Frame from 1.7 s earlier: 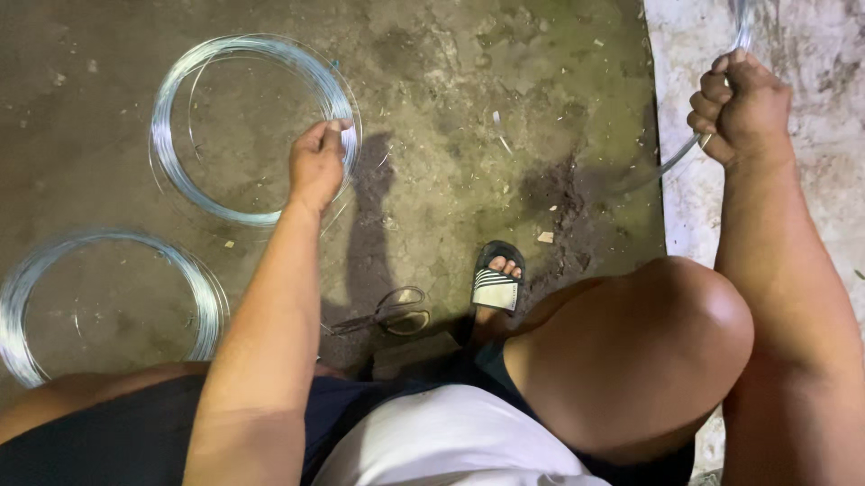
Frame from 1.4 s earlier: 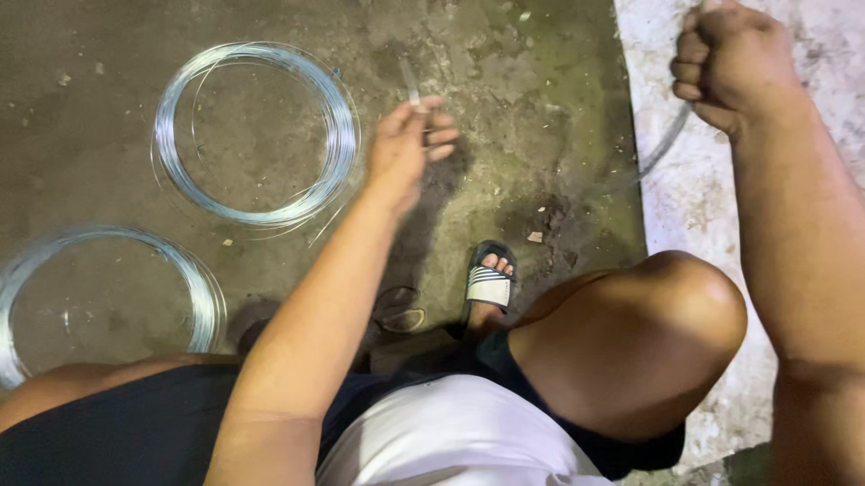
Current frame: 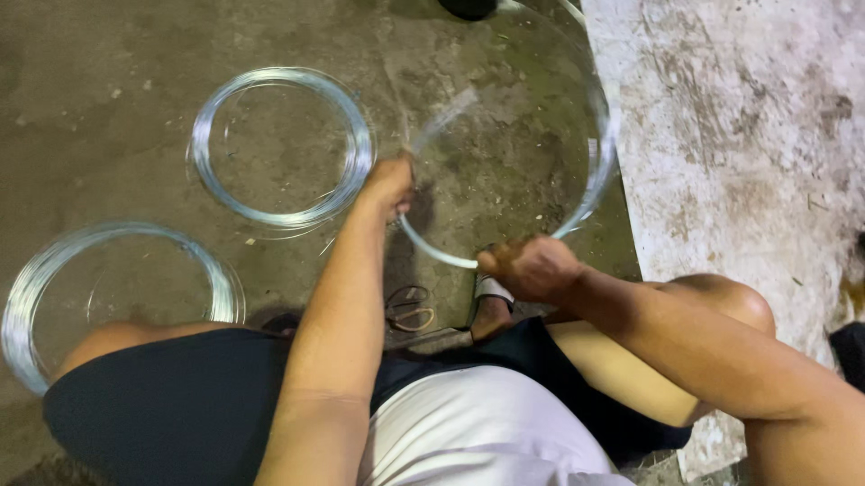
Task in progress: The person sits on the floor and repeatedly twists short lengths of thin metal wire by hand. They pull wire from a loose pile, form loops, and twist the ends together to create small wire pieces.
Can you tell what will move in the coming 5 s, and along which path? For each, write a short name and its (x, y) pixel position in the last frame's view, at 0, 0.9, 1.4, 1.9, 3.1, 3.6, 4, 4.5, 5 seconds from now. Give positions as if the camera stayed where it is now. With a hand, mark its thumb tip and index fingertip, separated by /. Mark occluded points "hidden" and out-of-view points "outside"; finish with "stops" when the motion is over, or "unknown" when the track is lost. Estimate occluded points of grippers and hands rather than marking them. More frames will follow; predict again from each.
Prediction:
bundle of cut curved wires: (520, 259) (538, 236) (548, 225) (506, 189) (557, 184) (587, 223) (577, 234) (571, 250) (559, 236)
left hand: (405, 151)/(413, 177) (529, 190)/(506, 215) (571, 213)/(573, 222) (527, 162)/(531, 170) (556, 197)/(564, 186) (548, 227)/(543, 215) (532, 236)/(507, 226) (541, 249)/(508, 237) (517, 217)/(507, 212)
right hand: (494, 269)/(497, 264) (484, 267)/(486, 264) (503, 267)/(507, 269) (472, 234)/(465, 215) (611, 90)/(593, 108) (740, 103)/(709, 114) (690, 124)/(674, 142) (652, 146)/(637, 157) (679, 174)/(664, 177)

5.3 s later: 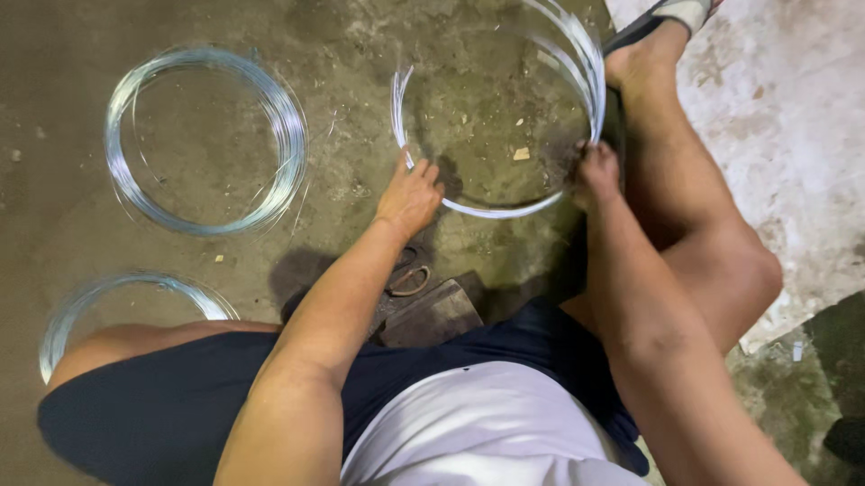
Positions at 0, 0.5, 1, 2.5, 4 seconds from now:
bundle of cut curved wires: (511, 212) (500, 218) (523, 222) (492, 267) (492, 267)
thin wire strand: hidden hidden hidden (490, 199) (411, 269)
left hand: (434, 196)/(431, 193) (408, 191)/(416, 180) (428, 196)/(415, 196) (378, 209)/(381, 189) (384, 126)/(399, 118)
right hand: (591, 140)/(580, 146) (573, 151)/(584, 165) (439, 235)/(433, 223) (603, 167)/(596, 152) (416, 310)/(397, 321)

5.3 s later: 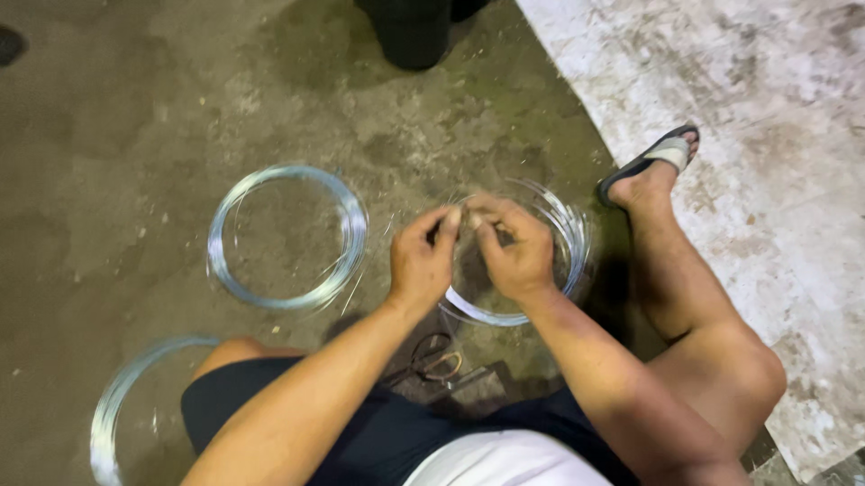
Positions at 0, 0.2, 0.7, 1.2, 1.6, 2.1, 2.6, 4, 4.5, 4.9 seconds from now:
thin wire strand: (462, 207) (445, 238) (421, 241) (411, 254) (409, 251) (410, 250) (407, 247) (486, 279) (484, 266) (482, 272)
left hand: (455, 218)/(458, 213) (443, 196)/(452, 192) (408, 175)/(419, 173) (357, 154)/(366, 161) (337, 153)/(338, 157) (342, 154)/(347, 160) (345, 152)/(348, 160) (483, 278)/(485, 274) (475, 263)/(478, 257) (478, 271)/(480, 265)
right hand: (478, 222)/(481, 194) (452, 248)/(441, 234) (440, 260)/(438, 264) (457, 292)/(455, 297) (465, 295)/(466, 301) (466, 296)/(466, 306) (466, 300)/(467, 308) (491, 286)/(492, 290) (499, 271)/(491, 276) (494, 278)/(489, 282)

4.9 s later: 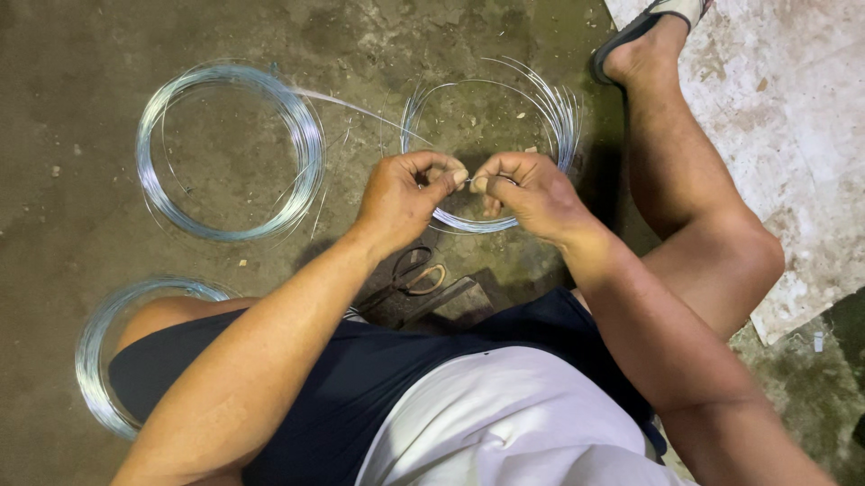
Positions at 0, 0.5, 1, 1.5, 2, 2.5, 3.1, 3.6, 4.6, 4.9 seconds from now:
thin wire strand: (468, 180) (462, 182) (455, 175) (476, 186) (481, 187) (480, 190) (475, 221) (494, 227) (370, 141) (354, 130)
left hand: (463, 178)/(464, 171) (454, 183)/(448, 186) (459, 180)/(457, 191) (464, 195)/(457, 201) (461, 204)/(457, 203) (470, 202)/(461, 213) (473, 224)/(466, 222) (494, 237)/(490, 233) (302, 178)/(306, 174) (321, 233)/(321, 229)
right hand: (482, 185)/(476, 190) (474, 189)/(466, 191) (476, 193)/(480, 179) (484, 190)/(479, 192) (494, 198)/(486, 186) (489, 200)/(484, 200) (503, 235)/(510, 229) (542, 222)/(553, 228) (488, 214)/(485, 210) (459, 248)/(459, 235)

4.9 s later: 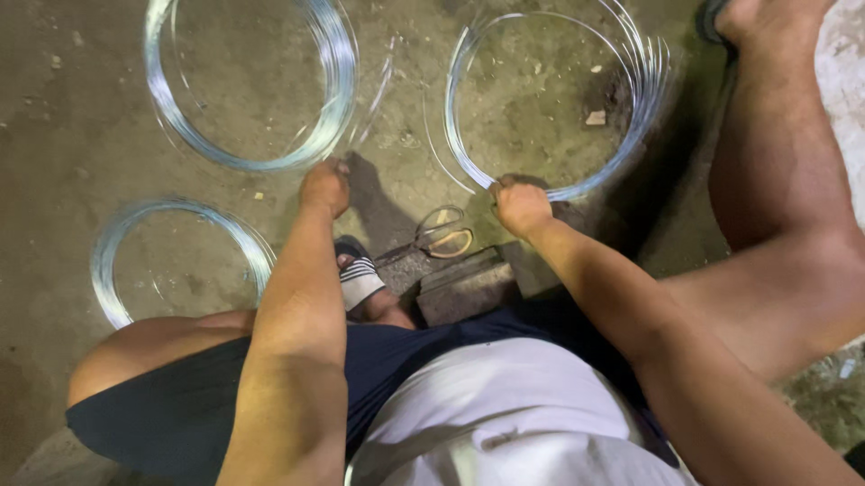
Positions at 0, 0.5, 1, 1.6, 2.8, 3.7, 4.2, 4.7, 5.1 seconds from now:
thin wire strand: (439, 165) (451, 186) (473, 257) (581, 275) (821, 238) (586, 278) (640, 313) outside outside
left hand: (341, 172)/(342, 166) (430, 145)/(425, 156) outside (355, 22)/outside (619, 122)/(627, 101) (529, 55)/(553, 40) (489, 33)/(515, 15) (323, 1)/(370, 15) outside/(349, 15)
right hand: (493, 211)/(495, 195) (496, 222)/(495, 204) (543, 254)/(535, 237) (745, 132)/(770, 116) (653, 114)/(685, 67) (525, 193)/(526, 153) (549, 200)/(551, 189) (704, 244)/(742, 264) (722, 246)/(762, 255)

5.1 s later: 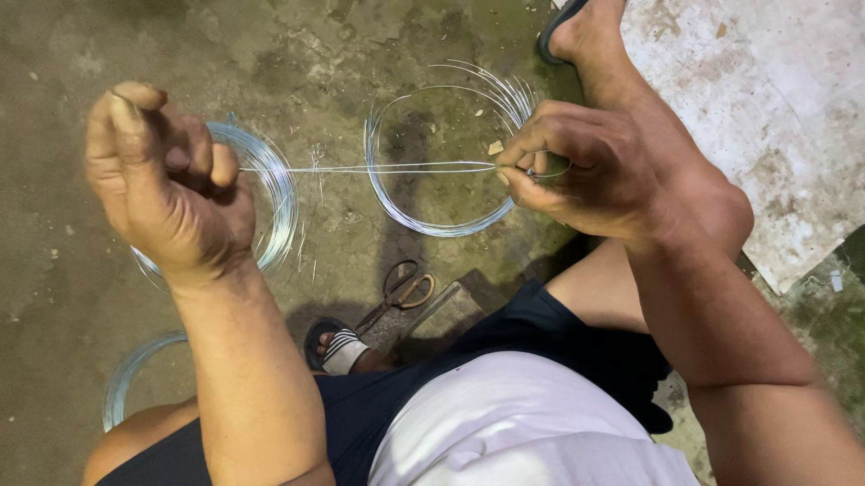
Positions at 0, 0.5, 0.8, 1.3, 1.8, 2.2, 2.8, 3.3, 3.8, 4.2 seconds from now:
thin wire strand: (392, 169) (391, 164) (406, 110) (426, 141) (456, 184) (453, 180) (452, 188) (482, 166) (486, 144) (493, 159)
left hand: (117, 112)/(161, 115) (134, 117)/(176, 120) (239, 114)/(211, 94) (453, 178)/(442, 161) (451, 182)/(449, 179) (446, 179)/(447, 174) (443, 195)/(443, 194) (483, 169)/(481, 174) (478, 168)/(477, 153) (488, 162)/(491, 165)
right hand: (498, 171)/(510, 163) (500, 169)/(508, 164) (479, 152)/(480, 152) (470, 168)/(471, 170) (463, 191)/(459, 191) (470, 184)/(461, 186) (472, 189)/(464, 187) (482, 177)/(490, 165) (471, 126)/(469, 133) (479, 116)/(472, 117)

